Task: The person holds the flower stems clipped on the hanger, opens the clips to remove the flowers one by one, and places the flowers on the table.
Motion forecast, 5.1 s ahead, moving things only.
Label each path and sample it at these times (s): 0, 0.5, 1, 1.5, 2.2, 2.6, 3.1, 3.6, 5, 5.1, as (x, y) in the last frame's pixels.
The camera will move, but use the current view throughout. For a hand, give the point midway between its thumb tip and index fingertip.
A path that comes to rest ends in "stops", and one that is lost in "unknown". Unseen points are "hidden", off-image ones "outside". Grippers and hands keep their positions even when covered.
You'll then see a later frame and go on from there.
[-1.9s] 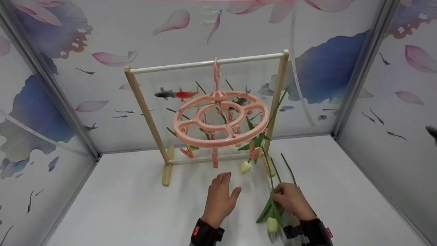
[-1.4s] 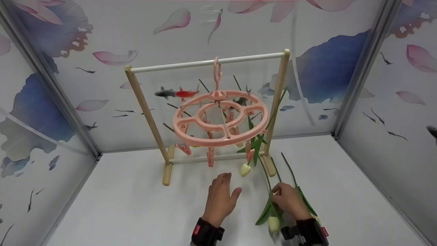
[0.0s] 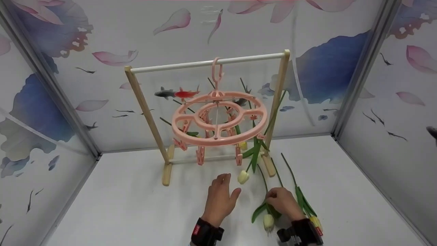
white artificial tulip: (258, 146) (258, 146) (258, 146) (258, 146) (258, 146) (258, 146) (258, 146) (255, 152) (250, 159) (249, 160)
left hand: (238, 181) (238, 181) (237, 180) (238, 179) (242, 176) (247, 172) (252, 165) (253, 159) (244, 149) (244, 148)
right hand: (269, 199) (268, 199) (269, 200) (270, 196) (267, 184) (265, 168) (261, 152) (256, 150) (252, 158) (252, 158)

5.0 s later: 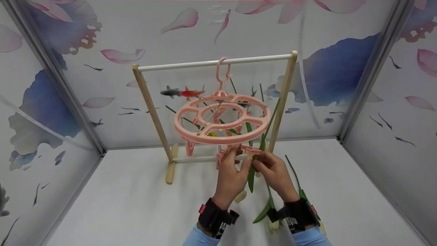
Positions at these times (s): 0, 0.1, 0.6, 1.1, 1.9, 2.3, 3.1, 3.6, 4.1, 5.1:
white artificial tulip: (256, 160) (256, 160) (254, 161) (254, 162) (253, 167) (252, 169) stops
left hand: (249, 149) (249, 149) (245, 148) (243, 149) (241, 154) (239, 155) (235, 159) stops
right hand: (255, 159) (255, 159) (253, 160) (253, 162) (249, 170) (252, 171) stops

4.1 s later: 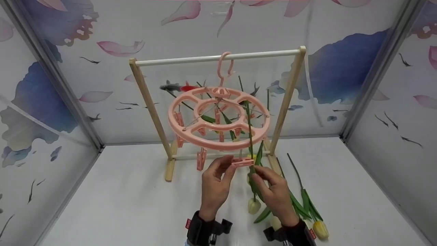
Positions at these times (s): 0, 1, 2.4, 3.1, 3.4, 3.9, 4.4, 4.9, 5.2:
white artificial tulip: (253, 171) (254, 171) (255, 172) (256, 172) (256, 172) (256, 172) (257, 171) (261, 171) (267, 172)
right hand: (254, 171) (255, 172) (256, 172) (256, 172) (256, 172) (256, 172) (258, 172) (262, 171) (266, 170)

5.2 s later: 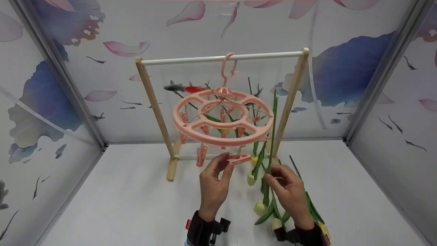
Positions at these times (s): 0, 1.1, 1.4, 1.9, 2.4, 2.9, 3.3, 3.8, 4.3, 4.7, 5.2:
white artificial tulip: (269, 173) (278, 174) (277, 177) (275, 180) (273, 182) (271, 184) (270, 185) (269, 186) (269, 187) (268, 188) (267, 191)
left hand: (235, 159) (234, 157) (236, 159) (237, 158) (240, 152) (244, 152) (247, 151) (247, 151) (245, 158) (239, 166) (232, 173)
right hand: (268, 171) (279, 174) (278, 177) (276, 179) (274, 182) (273, 184) (271, 185) (270, 186) (270, 189) (270, 191) (270, 193)

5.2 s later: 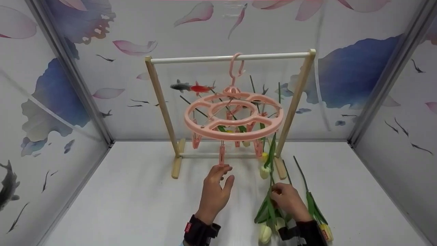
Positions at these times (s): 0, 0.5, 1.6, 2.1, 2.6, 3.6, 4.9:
white artificial tulip: (271, 190) (267, 194) (256, 201) stops
left hand: (237, 172) (227, 175) (225, 177) (225, 177) (233, 179) (260, 172) (278, 153)
right hand: (273, 193) (271, 197) (260, 204) (257, 204) (266, 196) (281, 159) (276, 137)

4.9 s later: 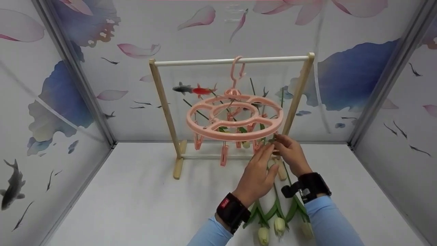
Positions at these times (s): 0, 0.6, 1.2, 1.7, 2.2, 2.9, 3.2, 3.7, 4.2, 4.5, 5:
white artificial tulip: (274, 141) (271, 150) (270, 160) (261, 164) (256, 168) (255, 170) (256, 171) stops
left hand: (278, 154) (268, 152) (255, 152) (244, 156) (242, 159) (244, 156) (246, 155) (246, 155) (245, 156) (244, 157) (244, 159)
right hand: (276, 138) (272, 147) (270, 158) (260, 164) (257, 168) stops

